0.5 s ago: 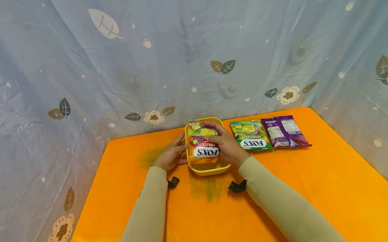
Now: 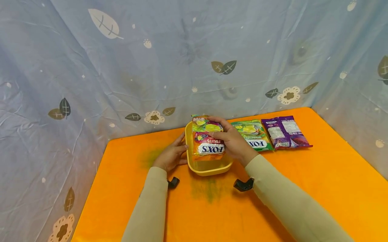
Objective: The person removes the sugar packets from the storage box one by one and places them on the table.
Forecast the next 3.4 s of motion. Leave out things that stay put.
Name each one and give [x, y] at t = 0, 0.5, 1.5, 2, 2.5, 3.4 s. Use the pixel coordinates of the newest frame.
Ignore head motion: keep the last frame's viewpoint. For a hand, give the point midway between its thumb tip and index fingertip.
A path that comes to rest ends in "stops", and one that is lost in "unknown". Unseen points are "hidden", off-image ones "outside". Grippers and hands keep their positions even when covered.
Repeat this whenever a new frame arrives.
orange Fox's Fruits candy packet: [208, 138] [220, 136] [247, 141] [257, 155] [260, 166] [263, 172]
right hand: [211, 124] [223, 122] [249, 127] [258, 139] [260, 150] [263, 158]

